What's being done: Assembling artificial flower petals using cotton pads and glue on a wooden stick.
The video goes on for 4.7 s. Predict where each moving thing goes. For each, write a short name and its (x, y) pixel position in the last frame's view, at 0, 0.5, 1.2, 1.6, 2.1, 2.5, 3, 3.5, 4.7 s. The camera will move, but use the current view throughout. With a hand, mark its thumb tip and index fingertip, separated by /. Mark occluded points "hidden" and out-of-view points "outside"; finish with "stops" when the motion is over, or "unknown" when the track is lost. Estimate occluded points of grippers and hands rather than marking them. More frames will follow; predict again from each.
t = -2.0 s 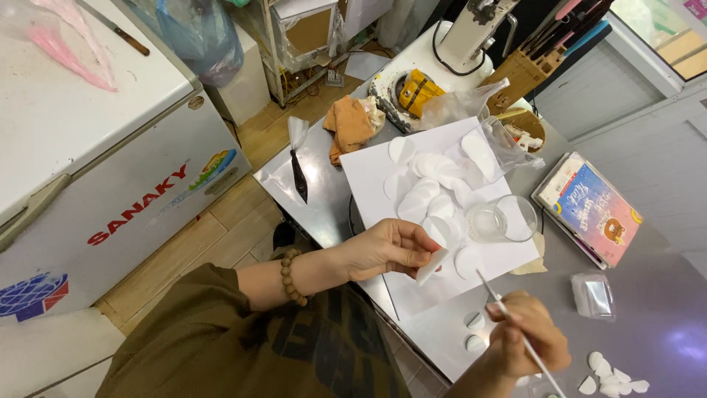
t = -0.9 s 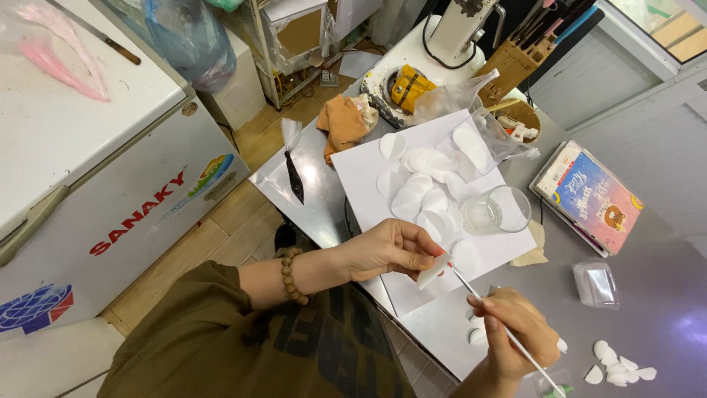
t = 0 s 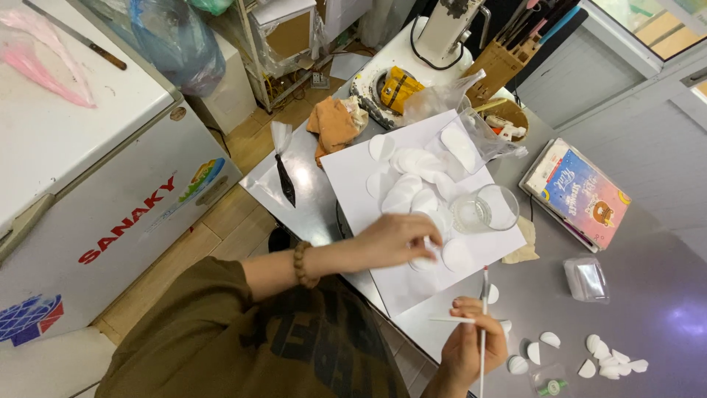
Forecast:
thin white paintbrush: (483, 332) (487, 313) (486, 311) (486, 308) (486, 306) (480, 313) (470, 316) (498, 321) (495, 317)
folded white round pad: (453, 320) (450, 273) (445, 267) (446, 266) (453, 261) (445, 267) (446, 269) (470, 279) (462, 269)
folded white round pad: (435, 236) (447, 248) (453, 259) (452, 260) (456, 259) (449, 265) (449, 268) (472, 280) (466, 268)
left hand: (432, 260)/(434, 251) (442, 242)/(437, 238) (438, 252)/(434, 252) (438, 255)/(433, 255) (441, 270)/(440, 266) (448, 256)/(456, 245) (447, 265)/(454, 258) (448, 285)/(454, 266) (447, 266)/(447, 262)
right hand: (462, 317)/(464, 314) (464, 278)/(475, 288) (459, 270)/(472, 284) (459, 267)/(472, 282) (461, 266)/(473, 281) (458, 276)/(473, 292) (455, 275)/(466, 297) (481, 284)/(494, 307) (474, 274)/(494, 297)

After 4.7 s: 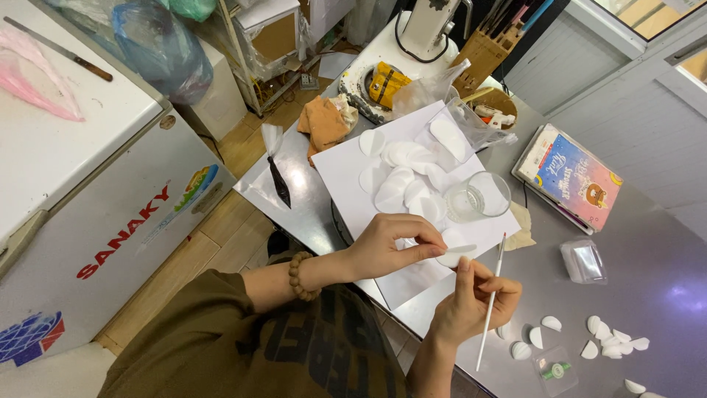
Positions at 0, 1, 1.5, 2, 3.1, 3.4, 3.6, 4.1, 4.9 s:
thin white paintbrush: (490, 302) (472, 297) (467, 292) (477, 293) (461, 297) (455, 290) (447, 287) (430, 287) (494, 323)
folded white round pad: (455, 256) (431, 254) (431, 261) (441, 264) (435, 273) (431, 271) (421, 261) (403, 257) (473, 292)
folded white round pad: (456, 253) (432, 252) (431, 260) (441, 261) (435, 272) (431, 270) (421, 260) (403, 256) (473, 291)
left hand: (439, 253)/(439, 250) (435, 254)/(431, 247) (441, 254)/(445, 249) (422, 292)/(454, 241) (418, 301)/(448, 258) (408, 293)/(441, 256) (401, 282)/(430, 247) (385, 269)/(413, 244) (462, 298)/(493, 280)
right hand: (467, 261)/(488, 283) (448, 263)/(468, 277) (438, 262)/(458, 279) (452, 266)/(472, 282) (439, 290)/(452, 282) (440, 288)/(447, 280) (422, 273)/(438, 275) (406, 273)/(423, 274) (466, 307)/(480, 307)

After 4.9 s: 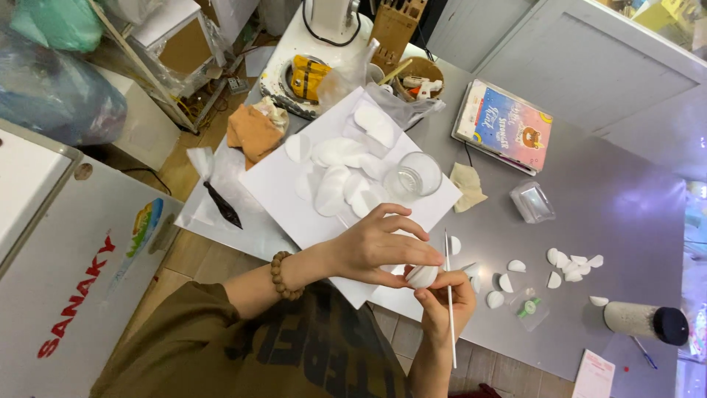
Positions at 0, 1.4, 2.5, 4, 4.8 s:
thin white paintbrush: (451, 298) (488, 282) (497, 288) (494, 282) (489, 254)
folded white round pad: (423, 275) (480, 286) (490, 285) (485, 288) (477, 240)
folded white round pad: (423, 274) (479, 285) (489, 284) (485, 287) (477, 239)
left hand: (410, 285)/(432, 263) (460, 301)/(464, 255) (464, 299)/(468, 254) (461, 293)/(480, 262) (426, 290)/(439, 244)
right hand: (422, 289)/(437, 285) (467, 274)/(475, 270) (469, 278)/(483, 280) (470, 271)/(475, 269) (472, 241)/(479, 241)

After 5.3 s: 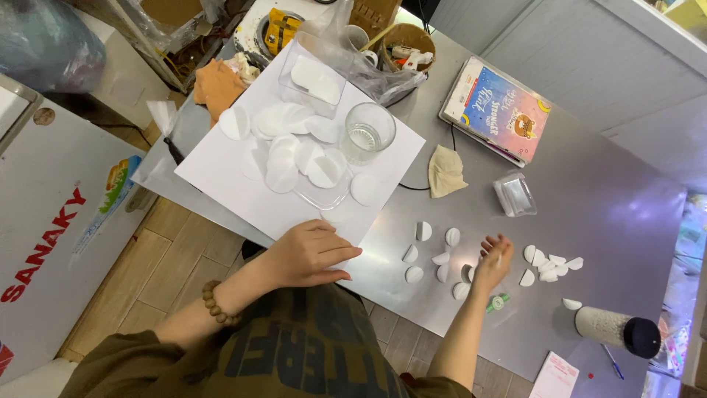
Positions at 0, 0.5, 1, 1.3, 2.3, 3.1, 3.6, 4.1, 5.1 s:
thin white paintbrush: (499, 252) (474, 296) (416, 275) (331, 256) (379, 261) (381, 238) (388, 238) (383, 254) (383, 260)
white square board: (304, 153) (311, 168) (288, 160) stops
folded white round pad: hidden hidden (279, 189) (303, 225) (364, 218) (345, 206) (351, 211) (355, 217) (337, 236)
left hand: (349, 278)/(358, 252) (303, 199)/(291, 180) (291, 194)/(278, 194) (288, 230)/(285, 222) (351, 187)/(358, 166) (326, 196)/(341, 192) (330, 207)/(353, 194) (327, 207)/(348, 195) (318, 232)/(310, 219)
right hand: (499, 239)/(495, 240) (478, 270)/(476, 267) (409, 245)/(415, 244) (297, 247)/(317, 214) (368, 224)/(381, 220) (364, 216)/(368, 202) (378, 221)/(377, 212) (385, 235)/(376, 223) (361, 234)/(378, 231)

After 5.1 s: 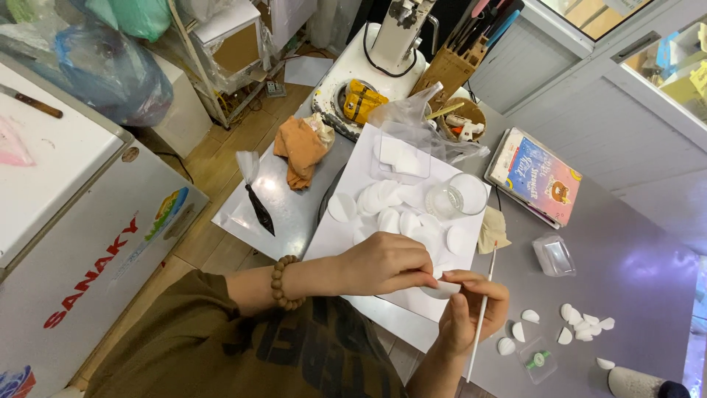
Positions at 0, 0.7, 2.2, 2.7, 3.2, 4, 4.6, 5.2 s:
thin white paintbrush: (482, 311) (466, 311) (513, 200) (530, 312) (487, 319) (503, 222) (484, 315) (490, 310)
folded white round pad: (441, 289) (434, 268) (395, 246) (403, 255) (415, 272) (397, 264) (404, 273) (406, 274)
left hand: (432, 287)/(420, 275) (426, 267)/(433, 255) (378, 254)/(396, 232) (384, 255)/(403, 242) (395, 271)/(416, 260) (385, 285)/(406, 246) (390, 288)/(422, 253) (391, 282)/(425, 254)
right hand: (456, 286)/(474, 284) (445, 272)/(466, 289) (488, 186)/(498, 195) (521, 310)/(510, 287) (479, 329)/(467, 297) (481, 213)/(493, 217) (463, 290)/(455, 281) (471, 284)/(457, 278)

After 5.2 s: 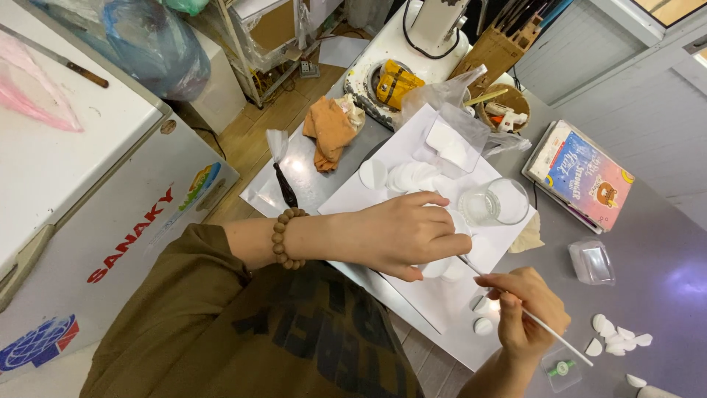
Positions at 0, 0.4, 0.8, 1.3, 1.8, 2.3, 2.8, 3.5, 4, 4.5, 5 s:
thin white paintbrush: (526, 312) (501, 297) (480, 293) (486, 298) (469, 289) (471, 286) (471, 292) (466, 286) (472, 289) (462, 286) (463, 288)
folded white round pad: (437, 266) (449, 293) (439, 281) (447, 279) (434, 258) (443, 259) (446, 256) (434, 258) (445, 260) (421, 272) (421, 273)
folded white round pad: hidden hidden hidden (394, 212) (431, 241) (439, 246) (445, 253) (434, 256) (445, 259) (421, 269) (421, 271)
folded white round pad: (373, 174) (373, 174) (373, 174) (373, 174) (373, 174) (373, 174) (373, 174) (373, 174) (373, 174) (376, 172) (385, 199)
left hand: (421, 273)/(461, 248) (428, 299)/(451, 273) (414, 299)/(432, 256) (389, 228)/(389, 210) (425, 242)/(419, 244) (431, 248)/(423, 250) (435, 272)/(428, 259) (439, 255)/(439, 248) (434, 252)/(436, 247) (383, 189)/(378, 149) (398, 223)/(400, 189)
right hand: (508, 283)/(492, 276) (494, 319)/(481, 281) (455, 286)/(459, 281) (462, 284)/(464, 281) (444, 265)/(449, 264) (447, 262)/(451, 261) (449, 265)/(456, 263) (437, 264)/(446, 260) (445, 267)/(451, 265) (435, 271)/(443, 274) (437, 271)/(443, 273)

